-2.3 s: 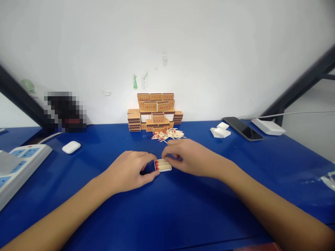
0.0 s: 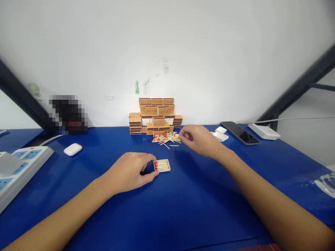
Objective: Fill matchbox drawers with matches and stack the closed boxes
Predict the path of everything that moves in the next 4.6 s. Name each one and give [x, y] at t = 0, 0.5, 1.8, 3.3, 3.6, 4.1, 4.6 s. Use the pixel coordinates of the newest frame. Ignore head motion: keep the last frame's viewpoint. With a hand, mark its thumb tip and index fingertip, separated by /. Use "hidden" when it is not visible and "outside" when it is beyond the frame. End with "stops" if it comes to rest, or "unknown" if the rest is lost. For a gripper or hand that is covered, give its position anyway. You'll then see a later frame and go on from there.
orange matchbox sleeve: [178, 116] [177, 116] [150, 136] [147, 135] [148, 136] [147, 135] [149, 144]
left hand: [157, 171]/[157, 165] [156, 172]/[156, 165] [148, 145]/[145, 136] [146, 145]/[142, 136] [147, 145]/[143, 135] [146, 144]/[143, 136] [148, 151]/[147, 146]
right hand: [181, 137]/[182, 140] [179, 115]/[185, 119] [178, 142]/[179, 144] [163, 167]/[168, 171] [165, 165]/[167, 168] [161, 170]/[163, 171] [168, 170]/[166, 162]

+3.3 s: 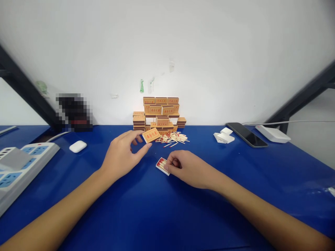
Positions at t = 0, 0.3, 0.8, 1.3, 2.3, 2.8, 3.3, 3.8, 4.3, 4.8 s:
white matchbox drawer filled with matches: [163, 166] [163, 166] [163, 165] [165, 165] [172, 148] [172, 146] [171, 143] [172, 142] [171, 142] [172, 148]
orange matchbox sleeve: [151, 135] [152, 135] [151, 135] [153, 144] [155, 148] [157, 147] [156, 146] [157, 144] [157, 143] [161, 147]
left hand: [149, 144]/[146, 135] [150, 145]/[147, 135] [149, 144]/[146, 135] [151, 151]/[151, 145] [152, 155]/[155, 143] [154, 155]/[153, 148] [154, 154]/[154, 143] [154, 147]/[154, 139] [154, 146]/[153, 137] [158, 149]/[155, 140]
right hand: [166, 167]/[171, 172] [168, 166]/[170, 168] [165, 171]/[167, 172] [171, 170]/[170, 163] [177, 156]/[175, 145] [176, 155]/[175, 144] [176, 151]/[175, 141] [175, 150]/[175, 139] [173, 147]/[174, 139] [171, 143]/[173, 146]

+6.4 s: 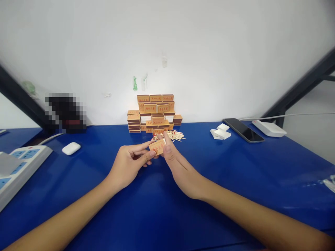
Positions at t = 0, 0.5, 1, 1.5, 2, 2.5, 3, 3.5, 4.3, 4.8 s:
orange matchbox sleeve: [157, 148] [157, 148] [144, 133] [130, 111] [132, 109] stops
white matchbox drawer: [223, 133] [223, 133] [223, 133] [223, 133] [223, 133] [223, 133] [220, 130] [172, 150] [157, 162] [157, 162]
small bunch of red-tipped matches: hidden hidden hidden hidden hidden hidden hidden hidden [174, 133] [184, 138]
left hand: [157, 152]/[157, 141] [156, 150]/[158, 141] [142, 140]/[142, 130] [132, 112]/[130, 112] [137, 109]/[129, 113] [140, 137]/[136, 135] [144, 149]/[143, 144] [152, 157]/[150, 147] [154, 168]/[154, 156] [154, 167]/[154, 158]
right hand: [165, 144]/[165, 129] [155, 154]/[170, 128] [160, 148]/[162, 130] [165, 144]/[164, 135] [167, 141]/[165, 137] [190, 120]/[188, 123] [209, 128]/[218, 130] [177, 155]/[172, 147] [175, 136]/[177, 134] [185, 139]/[186, 142]

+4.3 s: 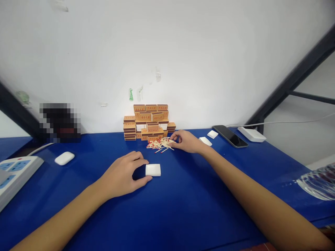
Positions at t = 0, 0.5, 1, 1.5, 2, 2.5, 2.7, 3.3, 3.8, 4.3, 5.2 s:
small bunch of red-tipped matches: [169, 142] [178, 146] [179, 142] [159, 169] [156, 172] stops
right hand: [170, 144]/[171, 142] [179, 147]/[180, 150] [177, 144]/[181, 148] [159, 171]/[159, 174] [164, 172]/[158, 172] [162, 169]/[160, 172] [162, 168]/[160, 172] [166, 170]/[169, 173] [164, 169]/[166, 171] [154, 174]/[156, 176] [162, 167]/[160, 169]

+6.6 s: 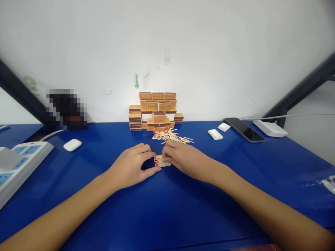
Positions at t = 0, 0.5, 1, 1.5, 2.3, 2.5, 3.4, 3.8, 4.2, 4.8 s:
right hand: [165, 158]/[167, 161] [160, 162]/[161, 164] [160, 164]/[160, 166] [171, 152]/[171, 157] [166, 159]/[166, 162] [165, 159]/[165, 161] [165, 159]/[167, 161] [165, 158]/[166, 160] [166, 158]/[166, 160] [187, 141]/[187, 136]

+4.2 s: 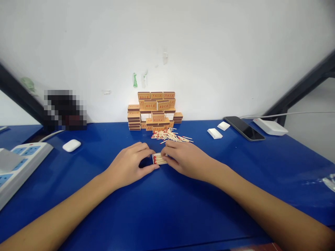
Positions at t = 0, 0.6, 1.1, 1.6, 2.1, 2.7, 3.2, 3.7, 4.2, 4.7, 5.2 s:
red-tipped match: hidden hidden [186, 140] [189, 141] [190, 141] [159, 158] hidden hidden hidden hidden hidden
right hand: [165, 157]/[165, 160] [186, 141]/[186, 136] [193, 139]/[193, 142] [195, 144]/[197, 145] [197, 144]/[200, 146] [167, 157]/[167, 160] [191, 136]/[191, 138] [187, 134]/[188, 137] [180, 142]/[184, 144] [187, 136]/[185, 136] [185, 135]/[187, 136]

